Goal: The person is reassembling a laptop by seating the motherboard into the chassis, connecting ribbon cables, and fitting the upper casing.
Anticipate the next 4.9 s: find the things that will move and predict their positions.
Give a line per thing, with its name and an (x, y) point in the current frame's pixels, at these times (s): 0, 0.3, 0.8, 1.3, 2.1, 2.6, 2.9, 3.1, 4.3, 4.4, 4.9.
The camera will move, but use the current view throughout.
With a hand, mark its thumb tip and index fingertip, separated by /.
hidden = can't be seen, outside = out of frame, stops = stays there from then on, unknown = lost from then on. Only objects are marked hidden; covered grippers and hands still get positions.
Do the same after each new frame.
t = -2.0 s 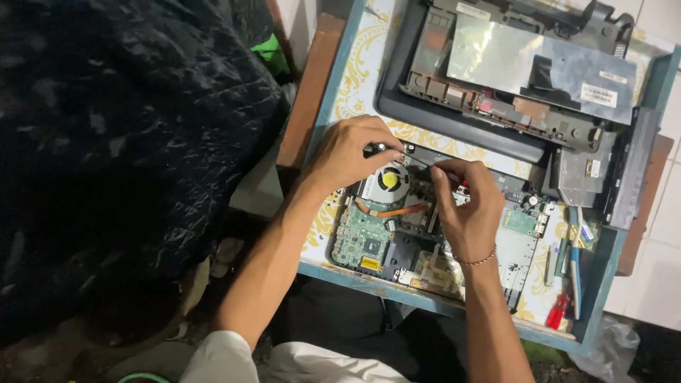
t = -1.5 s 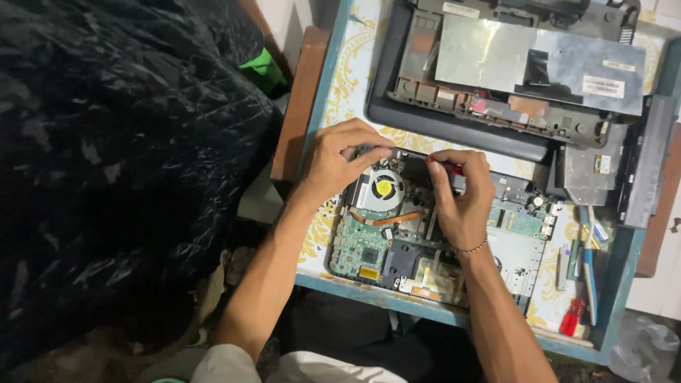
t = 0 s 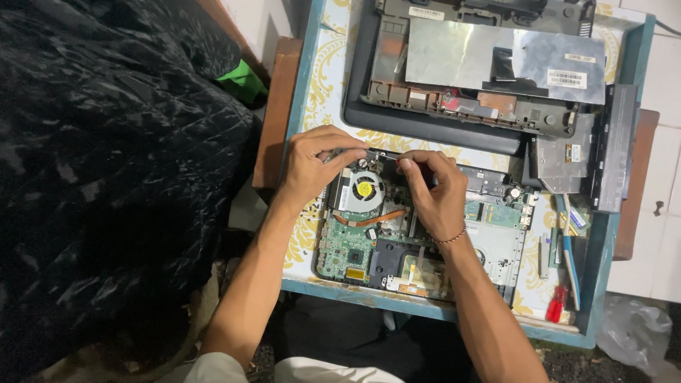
small red-handled screwdriver: (421, 165) (418, 165) (419, 167) (420, 167) (438, 173) (433, 168) (426, 166) (425, 167) (423, 168) stops
left hand: (365, 148)/(367, 146) (365, 151)/(364, 148) (366, 155)/(367, 157) (368, 156)/(370, 155) (374, 170)/(371, 143) (359, 155)/(361, 153) stops
right hand: (403, 159)/(399, 166) (398, 160)/(401, 156) (400, 160)/(400, 156) (397, 166)/(401, 160) (414, 162)/(413, 163) (409, 156)/(414, 156) (402, 158)/(407, 158) (403, 158)/(408, 158) (401, 158)/(404, 159) stops

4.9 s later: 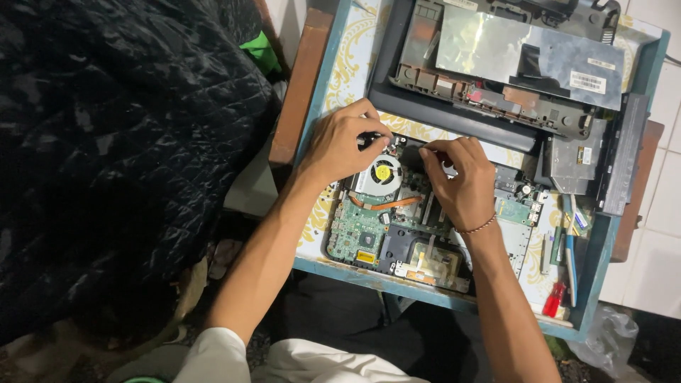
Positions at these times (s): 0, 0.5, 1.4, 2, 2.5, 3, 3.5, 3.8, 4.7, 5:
right hand: (424, 148)/(427, 148) (425, 148)/(429, 148) (418, 146)/(419, 144) (407, 136)/(416, 136) (406, 136)/(402, 137) (412, 134)/(396, 127) (414, 131)/(401, 111) (407, 139)/(401, 119) (406, 140)/(395, 123) (412, 138)/(399, 116)

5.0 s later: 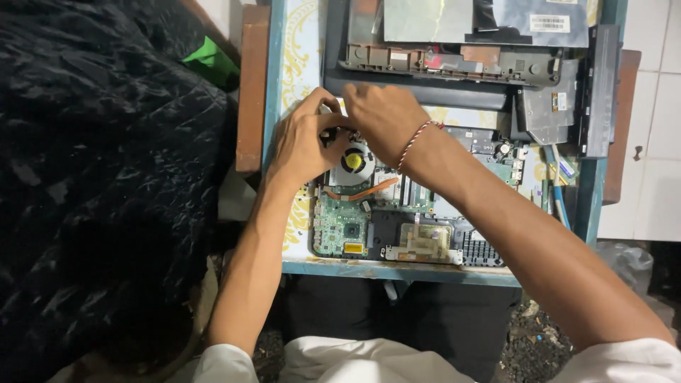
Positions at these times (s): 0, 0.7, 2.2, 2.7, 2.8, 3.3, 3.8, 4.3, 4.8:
left hand: (342, 132)/(348, 132) (336, 122)/(348, 114) (372, 147)/(368, 132) (376, 170)/(371, 138) (377, 171)/(371, 139) (398, 177)/(397, 162) (375, 188)/(380, 169) (365, 146)/(372, 124) (357, 120)/(367, 110)
right hand: (377, 115)/(358, 94) (362, 124)/(352, 101) (527, 227)/(524, 209) (535, 221)/(531, 211) (538, 223)/(533, 214) (537, 223)/(529, 214) (535, 223)/(527, 215) (542, 227)/(536, 205) (526, 231)/(519, 207)

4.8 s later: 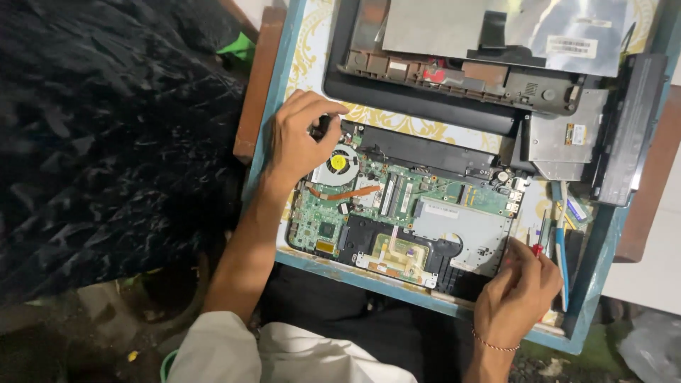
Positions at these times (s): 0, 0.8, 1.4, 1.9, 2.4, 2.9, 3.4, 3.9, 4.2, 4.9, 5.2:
small red-handled screwdriver: (536, 250) (511, 242) stops
left hand: (335, 121)/(343, 113) (375, 134)/(377, 133) (360, 127)/(359, 119) (358, 128)/(350, 126) (355, 177)/(355, 139) (342, 177)/(356, 143) stops
right hand: (513, 271)/(510, 243) (512, 254)/(503, 242) (502, 250)/(506, 244) (387, 144)/(395, 120) (379, 132)/(373, 128) (381, 139)/(379, 140) (386, 146)/(378, 144) (392, 153)/(377, 150) (388, 161)/(375, 156) (386, 147)/(381, 148) (400, 136)/(390, 137)

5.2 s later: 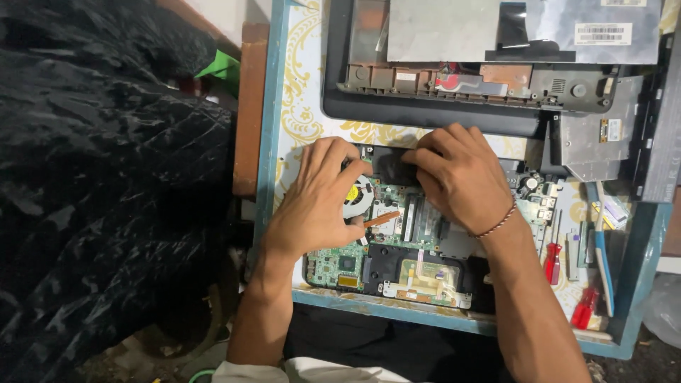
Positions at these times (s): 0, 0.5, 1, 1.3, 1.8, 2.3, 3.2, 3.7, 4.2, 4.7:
laptop chassis with motherboard and fan: (428, 228) (428, 228) (428, 228) (423, 225) (432, 234) (438, 254) (497, 88) (472, 95) (473, 106) (477, 250)
left hand: (356, 219)/(370, 177) (357, 238)/(345, 195) (364, 294)/(322, 260) (347, 272)/(315, 243) (340, 322)/(316, 261) (305, 313)/(314, 288) (333, 95)/(337, 67) (326, 94)/(324, 56) (320, 100)/(324, 70) (322, 273)/(328, 249)
right hand: (421, 161)/(410, 165) (486, 152)/(468, 147) (522, 316)/(548, 301) (514, 315)/(540, 295) (542, 336)/(557, 302) (583, 346)/(584, 315) (650, 117)/(633, 115) (637, 120)/(616, 130) (571, 175)/(641, 111) (576, 276)/(611, 269)

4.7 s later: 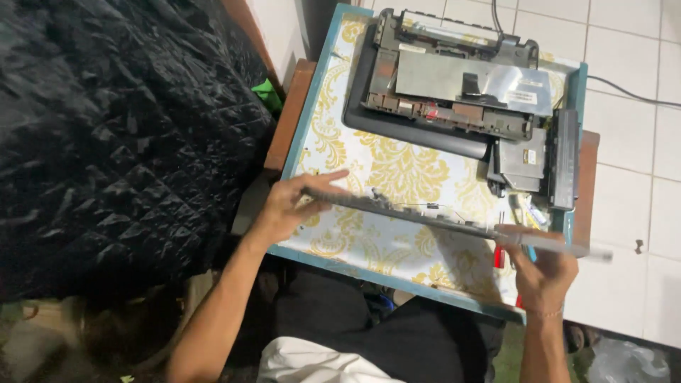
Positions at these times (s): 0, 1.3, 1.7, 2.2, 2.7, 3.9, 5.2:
laptop chassis with motherboard and fan: (436, 219) (391, 267) (392, 260) (387, 265) stops
left hand: (331, 211)/(337, 195) (310, 270)/(329, 255) (347, 252)/(354, 206) (341, 251)/(352, 205) (340, 246)/(352, 214) (341, 250)/(345, 213) (345, 249)/(343, 217)
right hand: (501, 247)/(521, 237) (469, 279)/(448, 242) (385, 219)/(380, 203) (377, 225)/(372, 219) (377, 227)/(370, 222) (378, 237)/(364, 224) (372, 234)/(358, 224)

